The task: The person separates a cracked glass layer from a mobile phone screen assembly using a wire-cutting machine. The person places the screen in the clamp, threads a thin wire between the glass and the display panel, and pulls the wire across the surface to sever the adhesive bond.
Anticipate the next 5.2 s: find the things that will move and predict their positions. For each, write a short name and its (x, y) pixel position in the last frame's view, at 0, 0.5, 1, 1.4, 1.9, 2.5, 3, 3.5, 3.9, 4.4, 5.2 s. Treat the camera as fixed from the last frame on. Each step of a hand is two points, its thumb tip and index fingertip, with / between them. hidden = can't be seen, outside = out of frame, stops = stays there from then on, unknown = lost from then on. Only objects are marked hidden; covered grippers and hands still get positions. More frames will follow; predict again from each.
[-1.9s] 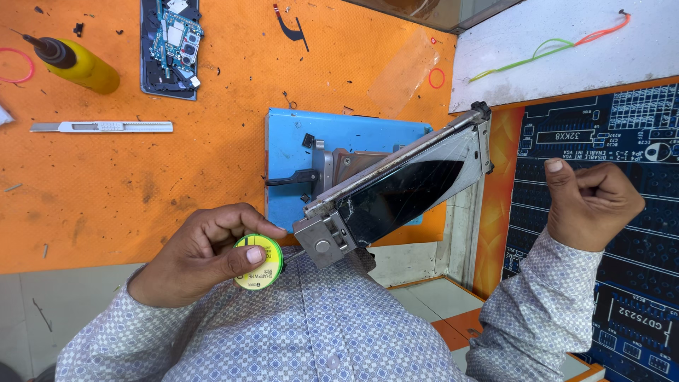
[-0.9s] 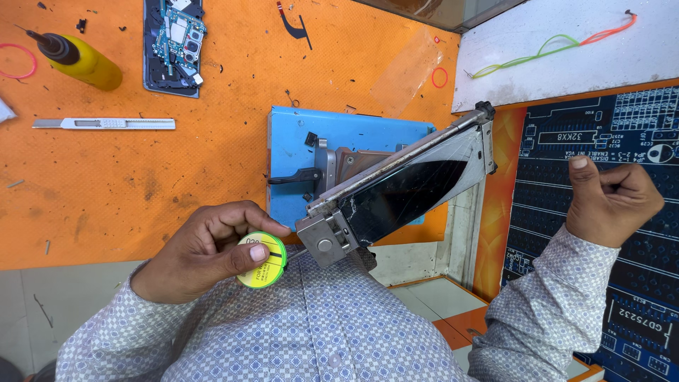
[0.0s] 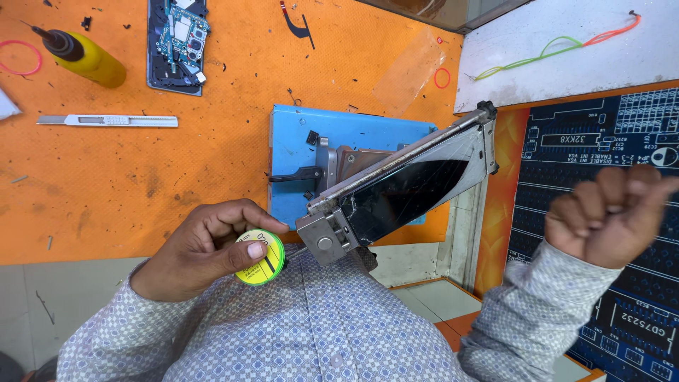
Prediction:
right hand: (668, 189)/(624, 201) (521, 175)/(541, 201) (534, 162)/(550, 186) (544, 165)/(560, 195) (553, 177)/(568, 203) (559, 176)/(575, 204) (565, 174)/(580, 201) (572, 170)/(588, 196) (576, 171)/(593, 198) (581, 171)/(596, 197) (588, 178)/(601, 205)

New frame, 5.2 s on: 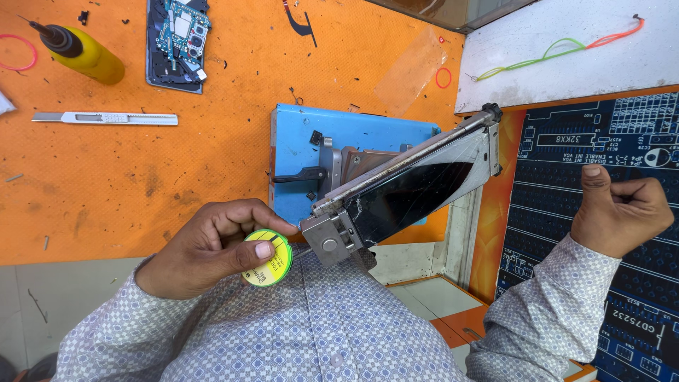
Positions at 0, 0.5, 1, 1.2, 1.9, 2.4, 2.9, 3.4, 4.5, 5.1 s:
right hand: (587, 178)/(600, 204) (598, 172)/(608, 198) (607, 164)/(623, 188) (607, 163)/(626, 185) (669, 190)/(635, 207) (524, 149)/(539, 169) (529, 154)/(548, 175) (543, 170)/(560, 188) (558, 182)/(574, 200) (574, 176)/(590, 194)

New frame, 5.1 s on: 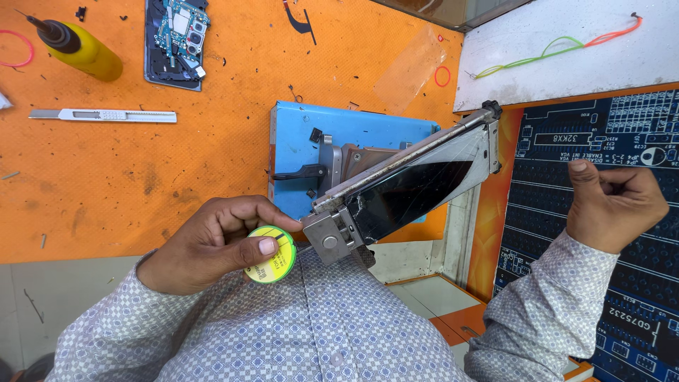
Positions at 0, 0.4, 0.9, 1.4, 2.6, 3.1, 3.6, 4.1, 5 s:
left hand: (273, 244)/(294, 232) (274, 245)/(294, 234) (274, 243)/(294, 234) (274, 243)/(294, 234) (273, 244)/(294, 234) (273, 244)/(294, 234) (272, 245)/(293, 238) (269, 244)/(291, 236) (261, 237)/(282, 225)
right hand: (573, 173)/(589, 191) (582, 155)/(602, 178) (599, 149)/(619, 171) (616, 156)/(631, 173) (664, 138)/(656, 135) (662, 150)/(657, 145) (660, 159)/(658, 151) (646, 158)/(647, 149) (530, 183)/(519, 187)

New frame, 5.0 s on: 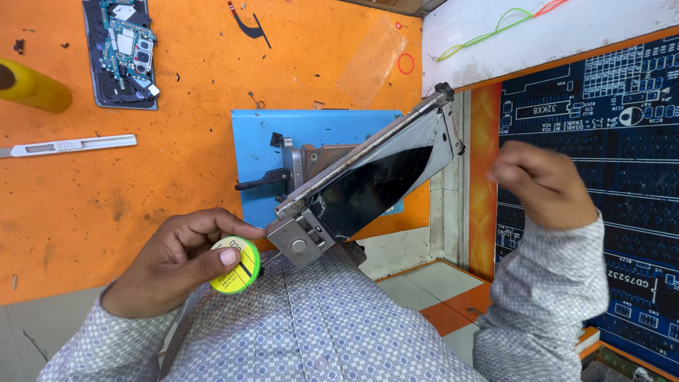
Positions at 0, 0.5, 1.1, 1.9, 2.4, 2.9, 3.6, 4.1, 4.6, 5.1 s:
yellow and green wire spool: (233, 265) (235, 264) (233, 265) (234, 266) (234, 265) (235, 267) (234, 268) (233, 269) (223, 241) (247, 99)
left hand: (234, 254)/(256, 238) (236, 254)/(256, 239) (234, 254)/(256, 238) (234, 255)/(256, 239) (234, 253)/(256, 239) (235, 252)/(260, 241) (235, 255)/(260, 245) (238, 257)/(261, 247) (228, 229)/(248, 219) (292, 127)/(269, 106)
right hand: (496, 165)/(487, 170) (478, 132)/(494, 117) (563, 93)/(546, 112) (453, 32)/(459, 35) (464, 144)/(486, 141) (463, 131)/(492, 149) (475, 138)/(507, 156) (486, 145)/(514, 161) (480, 140)/(514, 149) (484, 146)/(511, 152)

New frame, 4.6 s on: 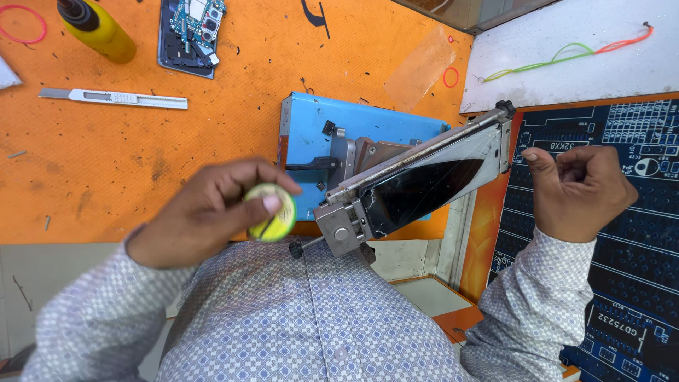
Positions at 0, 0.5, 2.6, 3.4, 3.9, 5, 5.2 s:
yellow and green wire spool: (268, 213) (321, 76) hidden (278, 351) (244, 283) (251, 264) (235, 265)
left hand: (277, 201)/(294, 196) (359, 112)/(337, 87) unknown
right hand: (528, 157)/(560, 172) (530, 164)/(556, 174) (557, 124)/(578, 148) (434, 323)/(456, 318) (483, 240)/(503, 234) (473, 286)/(478, 258) (487, 251)/(490, 237)

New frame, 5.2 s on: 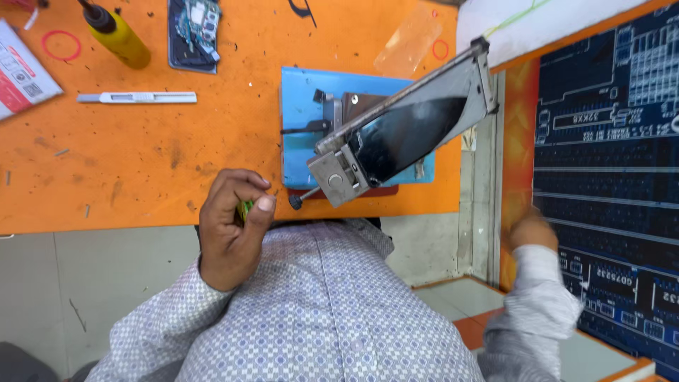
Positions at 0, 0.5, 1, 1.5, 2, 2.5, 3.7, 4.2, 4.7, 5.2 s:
yellow and green wire spool: (246, 210) (259, 219) (256, 215) (254, 215) (247, 216) (278, 226) (303, 174) (342, 233) (335, 236) (350, 208)
left hand: (274, 200)/(267, 204) (285, 204)/(274, 207) (277, 203)/(273, 207) (273, 207)/(272, 212) (267, 206)/(266, 210) (300, 208)/(288, 211) (338, 169)/(322, 167) (373, 242)/(364, 231) (358, 210)/(366, 231) (345, 203)/(351, 165)
right hand: (510, 225)/(511, 211) (494, 225)/(486, 233) (395, 236)/(406, 235) (380, 248)/(380, 240) (454, 141)/(469, 129) (562, 75)/(533, 50) (411, 226)/(414, 215) (378, 244)/(373, 235) (424, 215)/(411, 228) (556, 161)/(536, 183)

